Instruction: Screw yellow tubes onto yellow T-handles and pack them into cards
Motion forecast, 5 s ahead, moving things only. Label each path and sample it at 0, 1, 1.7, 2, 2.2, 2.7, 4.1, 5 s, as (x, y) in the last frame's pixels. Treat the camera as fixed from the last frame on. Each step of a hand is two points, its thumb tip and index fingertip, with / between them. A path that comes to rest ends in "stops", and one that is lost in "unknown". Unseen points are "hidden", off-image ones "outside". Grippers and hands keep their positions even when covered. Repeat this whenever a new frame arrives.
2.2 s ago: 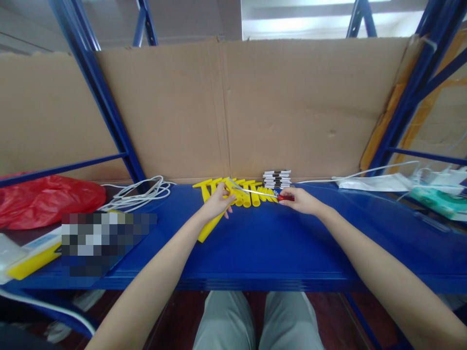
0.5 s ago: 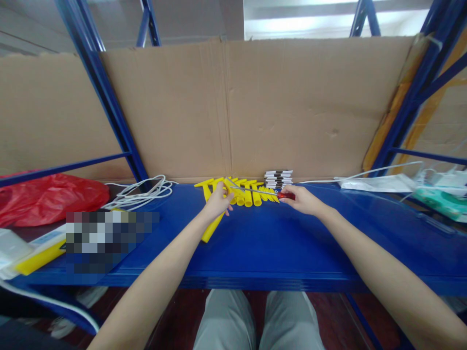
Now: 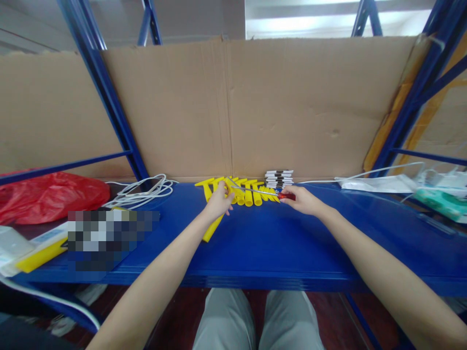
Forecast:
right hand: (280, 199)/(282, 199) (278, 199)/(280, 200) (278, 197)/(279, 199) (280, 198)/(281, 195) (276, 200)/(280, 202) (275, 201)/(280, 201) (277, 206)/(282, 204) (275, 201)/(280, 209)

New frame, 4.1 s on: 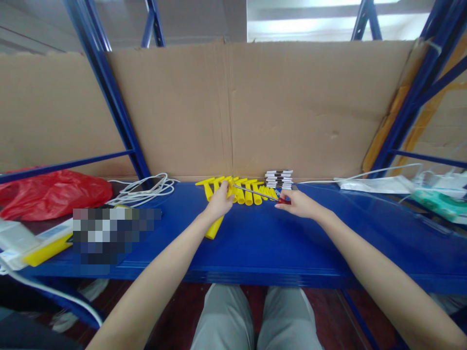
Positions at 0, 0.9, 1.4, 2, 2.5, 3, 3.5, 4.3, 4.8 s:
red-handled screwdriver: (265, 195) (266, 196) (266, 196) (267, 197) (266, 197) (268, 203) (268, 207) (273, 210) (273, 210)
right hand: (276, 205)/(282, 204) (275, 200)/(279, 208) (277, 203)/(282, 204) (276, 203)/(281, 208) (280, 206)/(287, 201) (281, 211)/(287, 205) (279, 213)/(280, 211) (240, 187)/(240, 188) (239, 185)/(239, 188)

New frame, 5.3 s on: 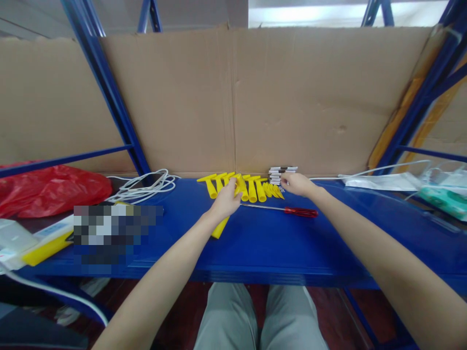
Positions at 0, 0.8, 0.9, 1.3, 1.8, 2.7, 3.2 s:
yellow T-handle with tube: (227, 210) (229, 210) (233, 210) (269, 200) (259, 195) (239, 185) (244, 199)
thin metal blade: (302, 189) (300, 189) (300, 188) (292, 184) (294, 189) (282, 192) (275, 194)
left hand: (240, 193)/(239, 185) (243, 192)/(241, 185) (248, 190)/(245, 185) (278, 185)/(282, 184) unknown
right hand: (283, 183)/(282, 185) (298, 186)/(296, 188) (300, 185)/(297, 187) (294, 180)/(292, 182) (295, 184)/(292, 183) (291, 198)/(281, 199) (279, 187)/(276, 192)

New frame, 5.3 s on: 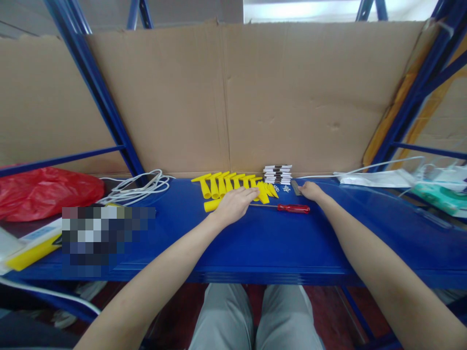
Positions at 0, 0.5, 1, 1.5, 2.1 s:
thin metal blade: (296, 188) (296, 185) (296, 185) (287, 175) hidden
right hand: (297, 186)/(300, 188) (292, 191)/(300, 189) (294, 190)/(299, 190) (289, 179)/(289, 177) (270, 191)/(259, 192)

